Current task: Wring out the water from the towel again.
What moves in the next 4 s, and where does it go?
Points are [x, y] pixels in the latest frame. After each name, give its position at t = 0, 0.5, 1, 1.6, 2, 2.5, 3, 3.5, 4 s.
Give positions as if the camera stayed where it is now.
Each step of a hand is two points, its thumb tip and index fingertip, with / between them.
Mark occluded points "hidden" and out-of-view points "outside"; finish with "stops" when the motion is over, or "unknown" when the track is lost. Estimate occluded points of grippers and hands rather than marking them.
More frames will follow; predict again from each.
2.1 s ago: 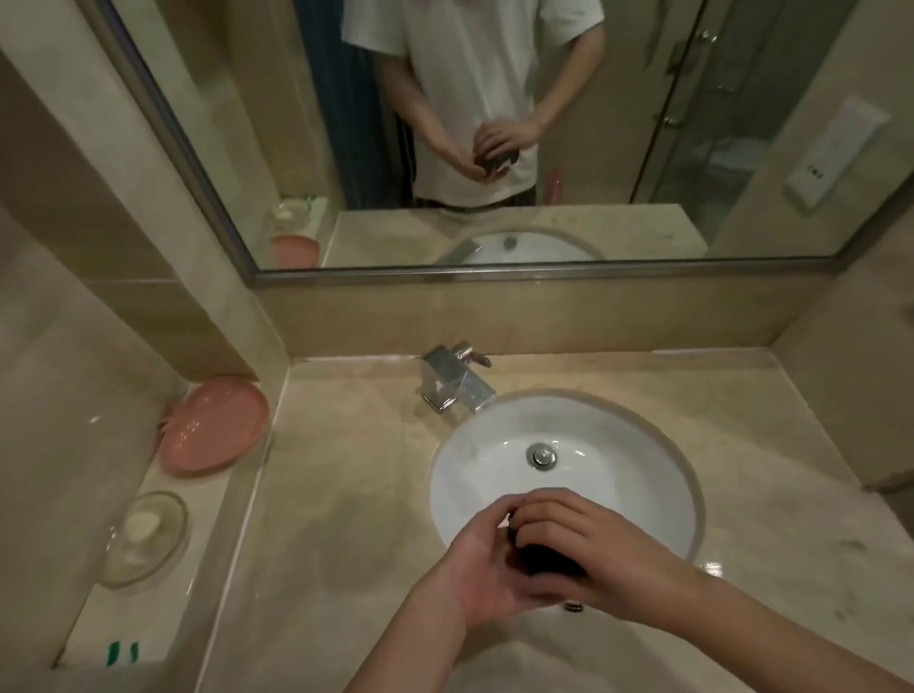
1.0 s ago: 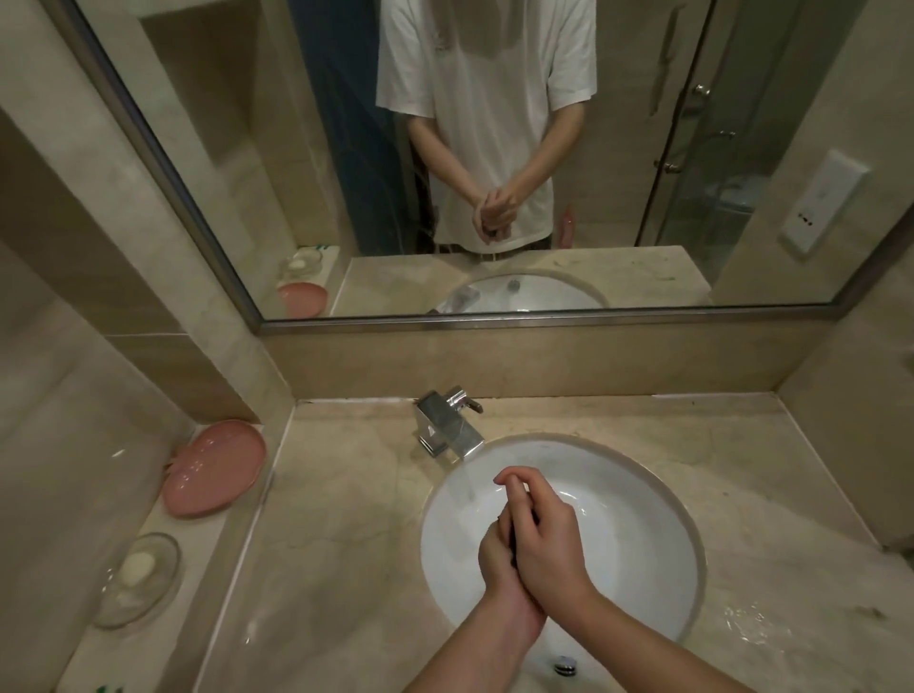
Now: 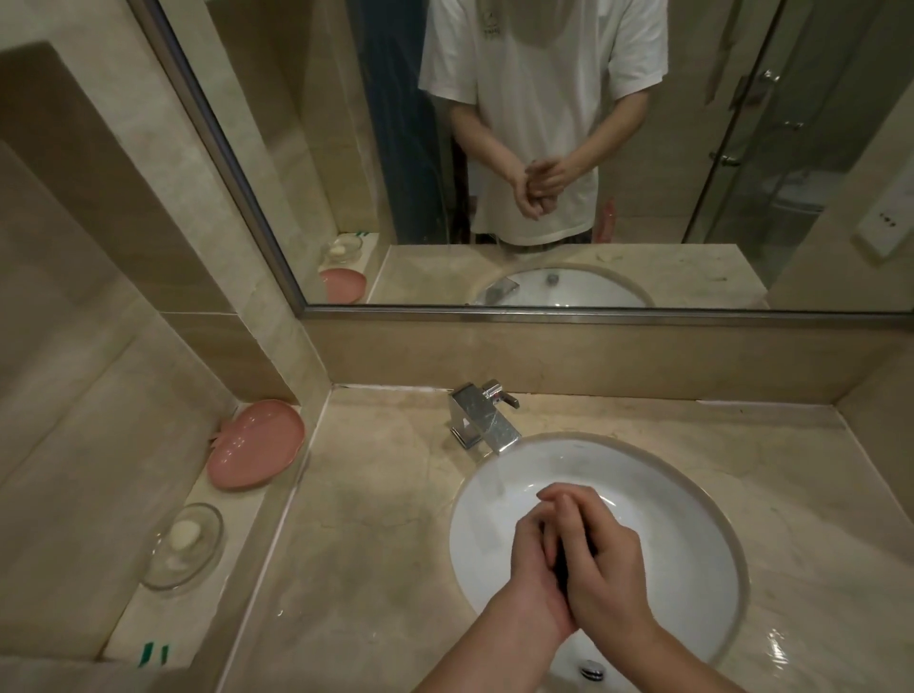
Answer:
dark navy towel: [561, 563] [543, 536] [576, 558] [594, 559] [590, 566] [570, 556] [456, 600] [391, 609] [350, 645]
left hand: [583, 510]/[564, 542] [535, 524]/[538, 544] [575, 514]/[597, 544] [554, 505]/[571, 546] [548, 499]/[572, 555] [574, 541]/[540, 522] [437, 568]/[428, 553] [379, 647]/[373, 618] [346, 640]/[357, 565]
right hand: [561, 496]/[537, 501] [568, 503]/[547, 492] [570, 488]/[551, 495] [619, 507]/[596, 504] [577, 551]/[576, 529] [576, 530]/[559, 539] [469, 562]/[484, 565] [404, 555]/[399, 576] [366, 656]/[348, 607]

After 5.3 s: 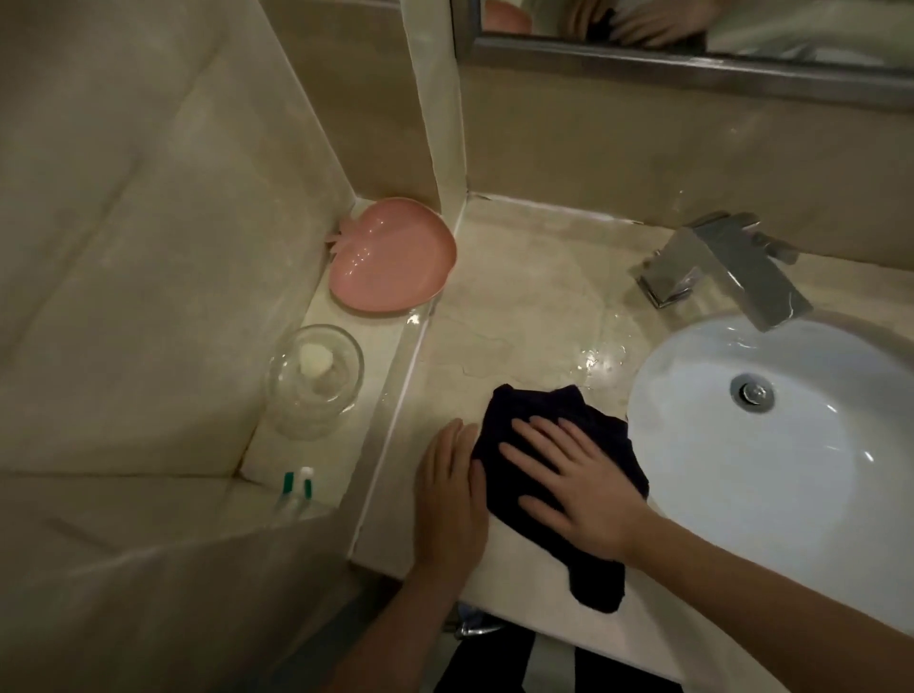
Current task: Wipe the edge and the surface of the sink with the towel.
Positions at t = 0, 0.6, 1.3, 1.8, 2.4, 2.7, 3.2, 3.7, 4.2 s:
dark navy towel: [560, 479] [587, 306] [559, 407] [550, 263] [485, 371] [478, 348] [587, 349] [505, 454] [454, 459]
left hand: [476, 454]/[474, 424] [464, 456]/[460, 420] [465, 456]/[461, 419] [464, 466]/[468, 431] [464, 456]/[451, 435] [460, 456]/[454, 432] [463, 456]/[456, 424] [459, 476]/[445, 441] [405, 556]/[392, 509]
right hand: [522, 496]/[506, 445] [560, 300]/[551, 271] [535, 411]/[531, 364] [516, 254]/[536, 226] [442, 394]/[444, 350] [439, 356]/[438, 319] [563, 365]/[582, 330] [472, 478]/[476, 428] [425, 466]/[438, 413]

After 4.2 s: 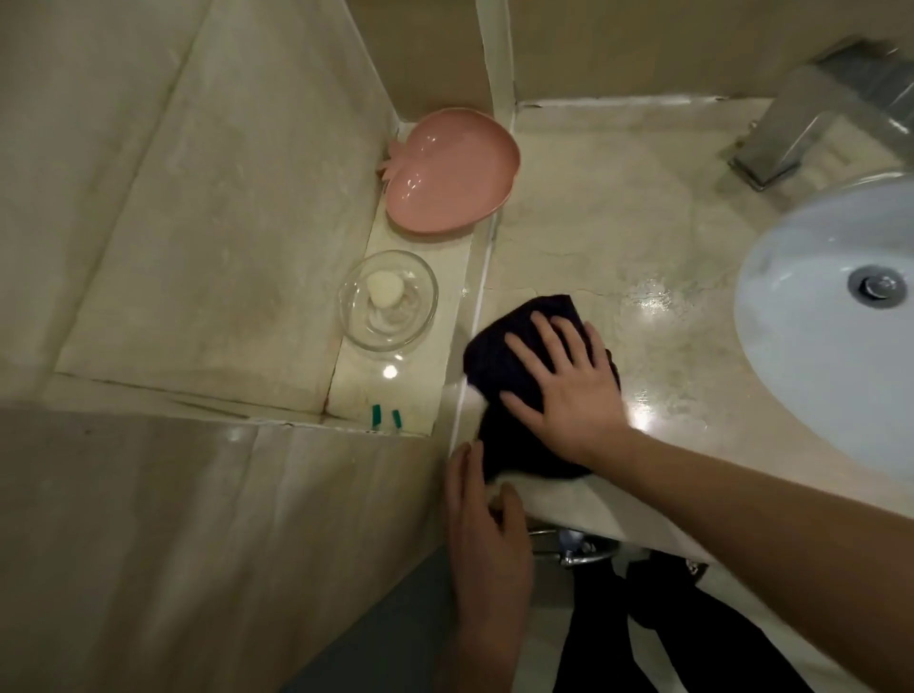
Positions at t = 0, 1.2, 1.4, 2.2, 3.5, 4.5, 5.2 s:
dark navy towel: [537, 386] [756, 470] [760, 478] outside outside outside outside
left hand: [501, 483]/[481, 438] [779, 493]/[756, 438] [812, 487]/[776, 423] outside outside outside outside
right hand: [507, 395]/[513, 341] [755, 499]/[759, 434] [766, 504]/[779, 442] outside outside outside outside

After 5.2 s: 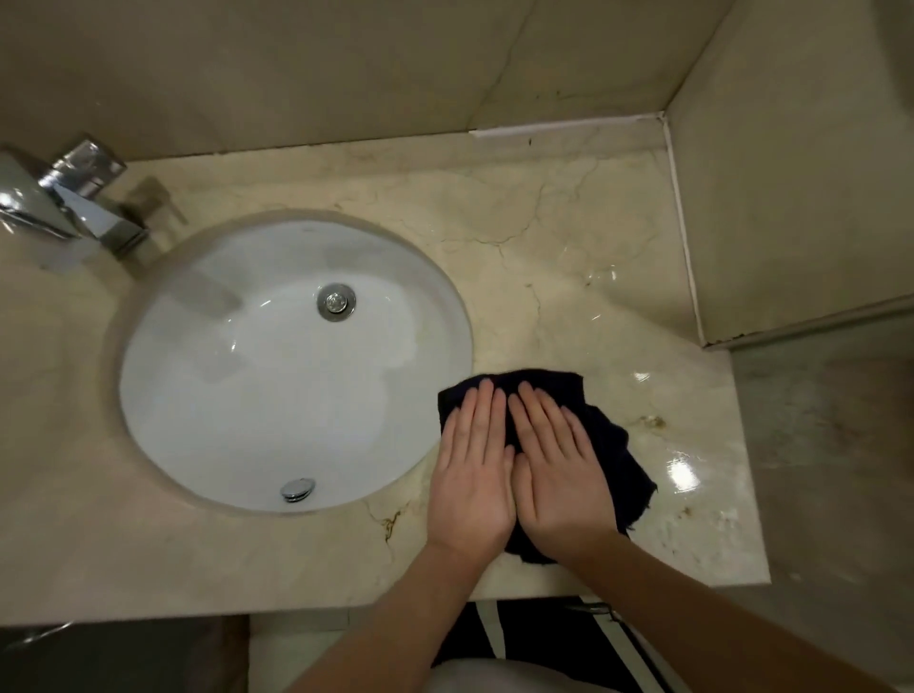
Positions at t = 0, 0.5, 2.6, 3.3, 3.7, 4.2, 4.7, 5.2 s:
dark navy towel: [543, 451] [567, 262] [512, 228] [434, 218] [356, 200] [252, 200] [361, 188] [216, 208]
left hand: [502, 439]/[492, 392] [534, 248]/[522, 207] [395, 342]/[368, 312] [124, 354]/[78, 327] [111, 356]/[67, 327] [111, 354]/[71, 327] [105, 354]/[69, 326] [117, 362]/[69, 324]
right hand: [523, 450]/[521, 397] [555, 251]/[554, 214] [488, 217]/[498, 173] [396, 209]/[424, 166] [314, 198]/[337, 161] [231, 215]/[228, 179] [336, 199]/[348, 158] [189, 242]/[185, 189]

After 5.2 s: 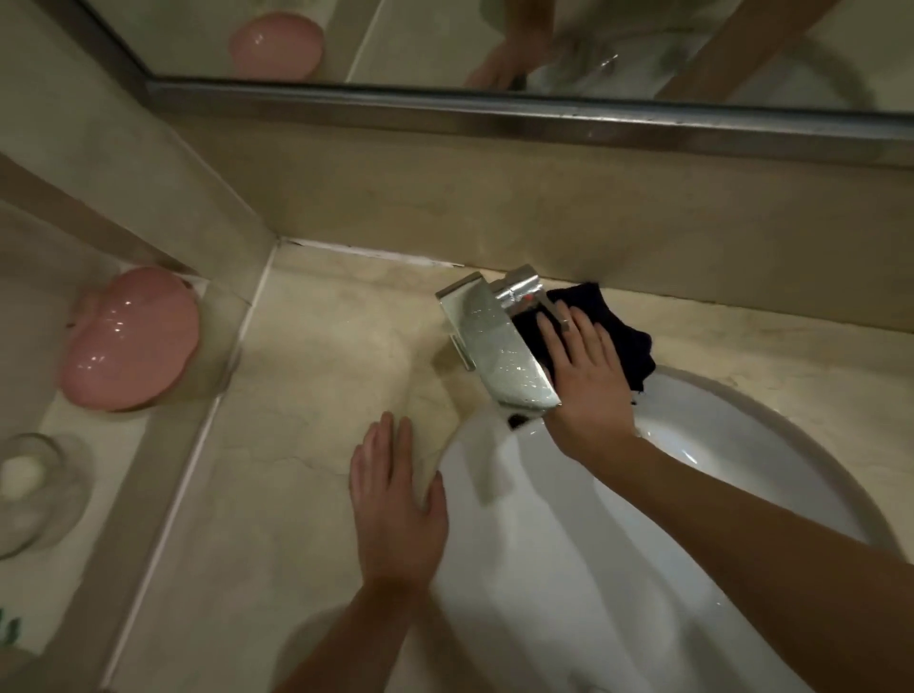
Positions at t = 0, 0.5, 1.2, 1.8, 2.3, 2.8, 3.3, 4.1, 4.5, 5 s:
dark navy towel: [583, 344] [486, 405] [400, 412] [390, 357] [360, 431] [338, 404] [360, 349] [241, 524] [228, 599] [220, 641]
left hand: [430, 475]/[400, 423] [388, 495]/[391, 434] [307, 482]/[317, 446] [311, 483]/[323, 443] [294, 469]/[313, 438] [291, 476]/[308, 445] [193, 572]/[204, 533] [139, 588]/[164, 539] [245, 582]/[255, 526] [222, 645]/[185, 586]
right hand: [542, 370]/[550, 313] [461, 432]/[480, 396] [368, 453]/[366, 403] [345, 356]/[364, 306] [325, 426]/[330, 373] [298, 404]/[305, 364] [316, 331]/[341, 289] [177, 535]/[201, 473] [253, 599]/[253, 533] [326, 650]/[343, 586]

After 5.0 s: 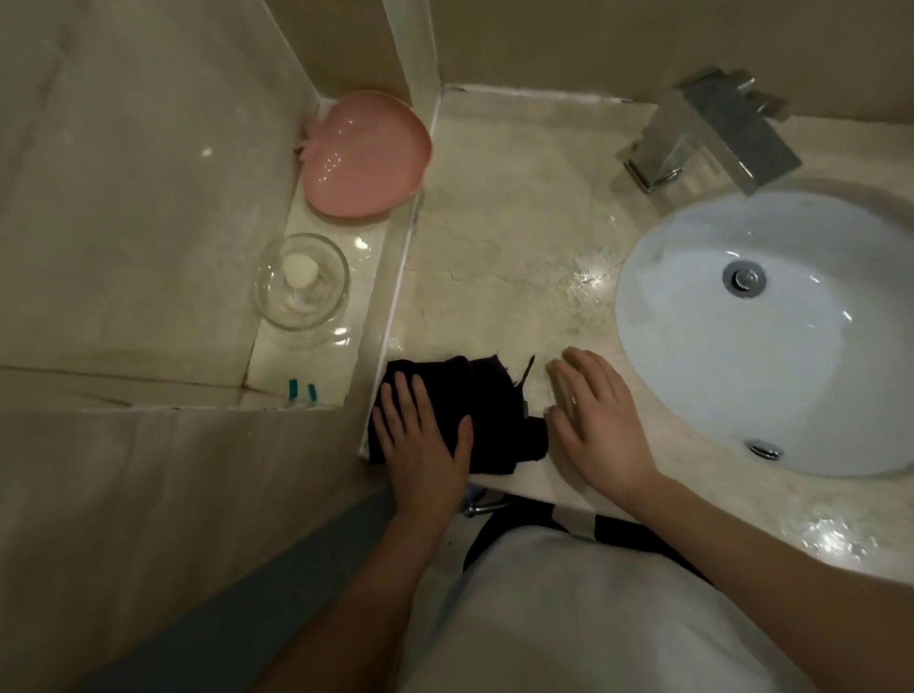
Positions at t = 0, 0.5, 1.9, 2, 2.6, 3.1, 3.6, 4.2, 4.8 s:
dark navy towel: [454, 416] [476, 415] [827, 504] [878, 514] outside outside outside outside outside
left hand: [462, 415]/[412, 381] [524, 404]/[484, 359] [908, 524]/[866, 458] outside outside outside outside outside outside
right hand: [559, 406]/[560, 366] [712, 480]/[699, 443] outside outside outside outside outside outside outside

